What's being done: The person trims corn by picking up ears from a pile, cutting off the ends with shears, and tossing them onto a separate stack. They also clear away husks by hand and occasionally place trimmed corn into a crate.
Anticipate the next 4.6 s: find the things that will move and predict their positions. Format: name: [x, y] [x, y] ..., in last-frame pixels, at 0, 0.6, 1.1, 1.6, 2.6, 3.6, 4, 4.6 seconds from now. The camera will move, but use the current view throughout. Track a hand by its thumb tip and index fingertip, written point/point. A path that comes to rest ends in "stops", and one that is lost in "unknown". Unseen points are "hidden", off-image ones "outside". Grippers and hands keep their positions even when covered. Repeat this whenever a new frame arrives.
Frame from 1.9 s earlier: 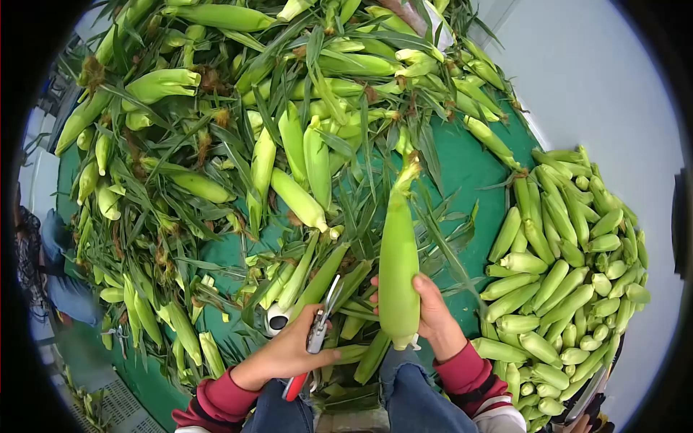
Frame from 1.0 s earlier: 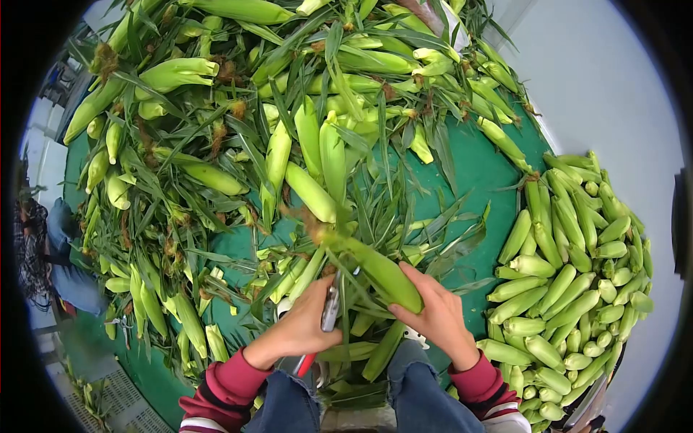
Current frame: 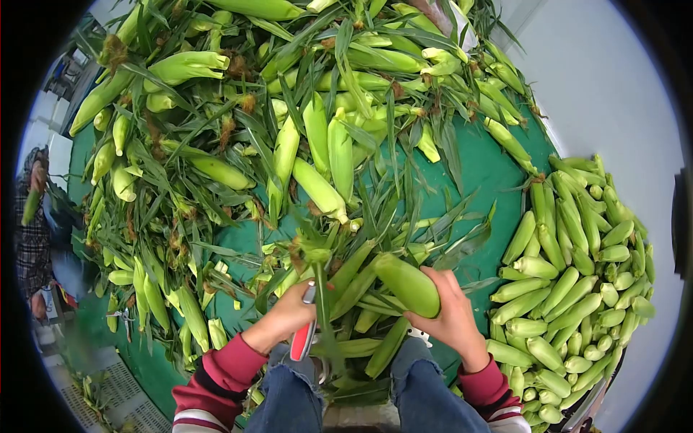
red-handled pruning shears: [309, 305] [324, 290] [321, 273] [329, 267] [275, 193] [322, 281] [364, 303] [358, 299]
green ear of corn: [407, 285] [385, 303] [375, 301] [388, 280] hidden hidden hidden hidden
green ear of corn: [285, 155] [285, 155] [285, 155] [285, 155] [285, 155] [433, 260] [412, 266] [406, 257]
left hand: [327, 309]/[333, 288] [352, 305]/[340, 274] [331, 291]/[339, 263] [342, 296]/[354, 260] [289, 201]/[267, 189] [339, 302]/[326, 265] [382, 323]/[376, 287] [370, 316]/[366, 282]
right hand: [409, 315]/[423, 270] [375, 328]/[400, 289] [383, 320]/[401, 287] [375, 334]/[355, 285] [592, 372]/[595, 369] [436, 261]/[422, 256] [414, 266]/[415, 249] [403, 272]/[413, 250]

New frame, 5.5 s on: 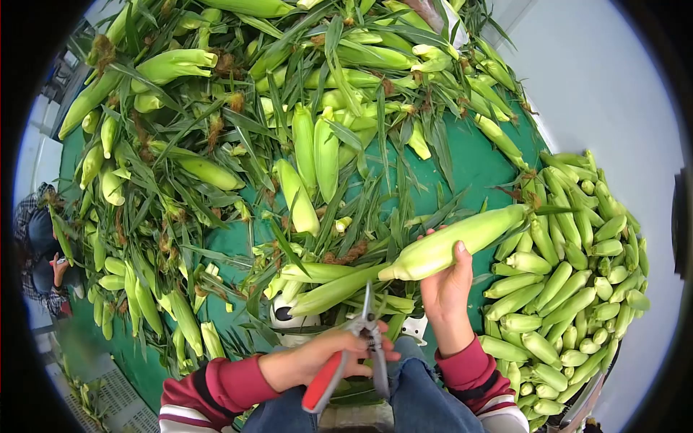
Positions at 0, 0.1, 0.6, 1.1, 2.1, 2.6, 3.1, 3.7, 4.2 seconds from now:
red-handled pruning shears: [362, 333] [372, 324] [342, 313] [315, 288] [321, 289] [315, 277] [317, 268] [329, 245] [272, 231]
green ear of corn: [453, 244] [449, 246] [423, 247] [381, 275] [375, 304] [372, 306] [372, 297] [504, 322] hidden
left hand: [365, 345]/[386, 329] [375, 334]/[401, 319] [359, 335]/[354, 291] [328, 315]/[331, 271] [353, 303]/[336, 270] [327, 299]/[336, 266] [328, 303]/[339, 265] [336, 272]/[321, 247] [285, 216]/[281, 209]
right hand: [463, 242]/[449, 227] [457, 248]/[445, 231] [437, 272]/[424, 235] [392, 313]/[403, 269] [371, 339]/[391, 290] [371, 328]/[395, 299] [401, 313]/[345, 304] [516, 317]/[493, 316] [577, 368]/[589, 369]

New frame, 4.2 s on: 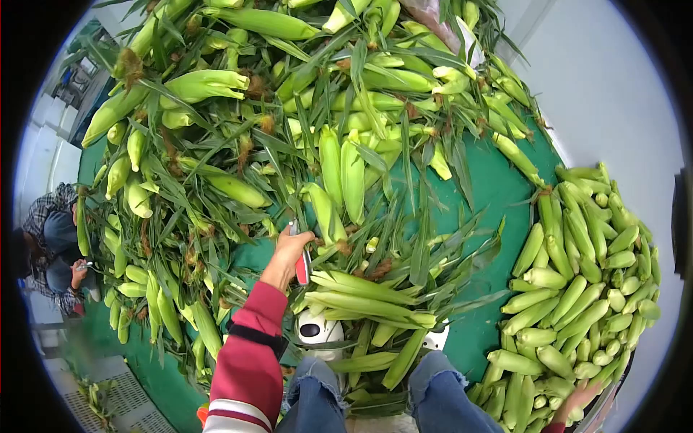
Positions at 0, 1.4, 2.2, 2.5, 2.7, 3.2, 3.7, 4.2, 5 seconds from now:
red-handled pruning shears: [300, 249] [364, 330] [356, 338] [338, 336] [380, 353] [354, 319] [340, 296] [348, 288] [322, 297]
green ear of corn: [325, 214] [450, 293] [403, 319] [466, 287] [466, 282] [423, 299] [389, 321] [401, 313] [582, 410]
left hand: [313, 234]/[308, 228] [372, 355]/[379, 305] [360, 353]/[360, 312] [351, 347]/[358, 325] [385, 365]/[400, 342] [367, 329]/[371, 293] [355, 313]/[354, 282] [355, 316]/[367, 282] [318, 294]/[333, 283]
right hand: [590, 380]/[601, 380] [440, 315]/[445, 278] [418, 347]/[423, 307] [469, 296]/[451, 280] [464, 279]/[463, 266] [402, 326]/[422, 289] [388, 339]/[410, 306] [415, 344]/[372, 312] [588, 411]/[587, 404]

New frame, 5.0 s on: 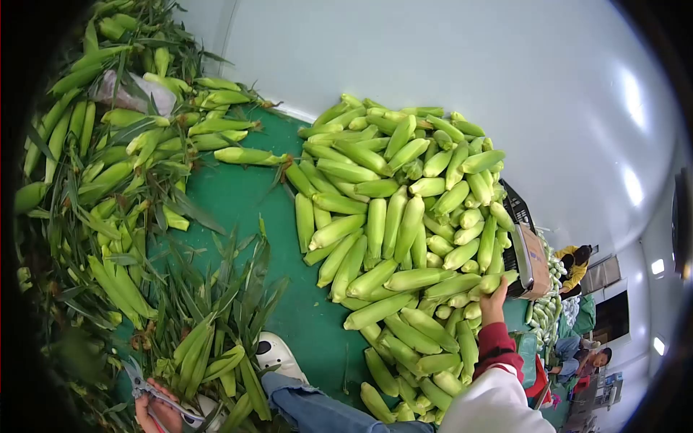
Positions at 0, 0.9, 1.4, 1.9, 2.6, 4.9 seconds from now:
red-handled pruning shears: [146, 392] [126, 358] [118, 341] [124, 393] [166, 374] hidden
green ear of corn: [130, 288] [130, 288] [119, 299] [162, 360] [200, 297] hidden

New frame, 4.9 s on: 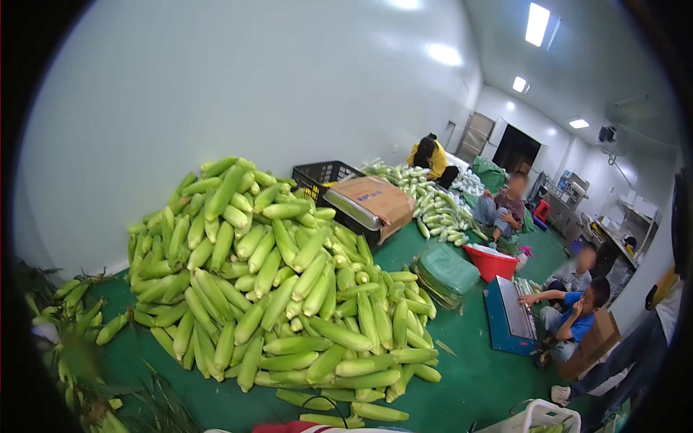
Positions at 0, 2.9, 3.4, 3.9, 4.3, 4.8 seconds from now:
green ear of corn: hidden hidden hidden [184, 403] outside outside

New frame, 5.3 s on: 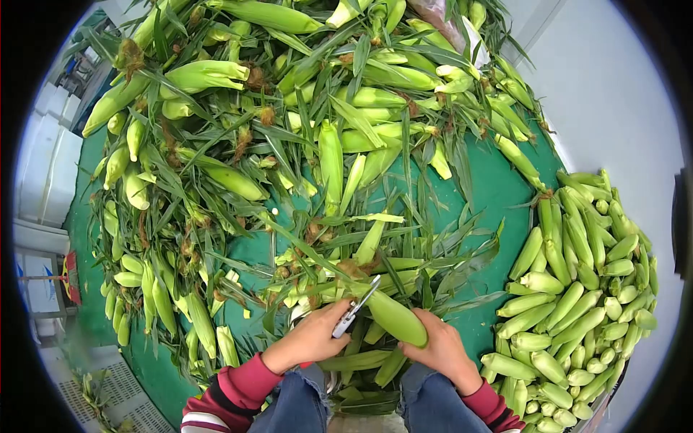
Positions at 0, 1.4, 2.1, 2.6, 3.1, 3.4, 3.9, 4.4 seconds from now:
red-handled pruning shears: [346, 320] [342, 280] [340, 276] [300, 304] [271, 324] [259, 331] [183, 246] [197, 100]
green ear of corn: [394, 317] [392, 304] [407, 289] [525, 326] hidden hidden hidden hidden
left hand: [347, 334]/[350, 315] [366, 298]/[364, 276] [349, 296]/[361, 278] [298, 310]/[318, 288] [258, 326]/[266, 313] [276, 330]/[271, 311] [198, 226]/[189, 228] [197, 72]/[195, 85]
right hand: [405, 345]/[415, 310] [399, 327]/[418, 288] [421, 277]/[408, 267] [519, 347]/[510, 325] [581, 384]/[589, 380] [537, 324]/[534, 305] outside outside

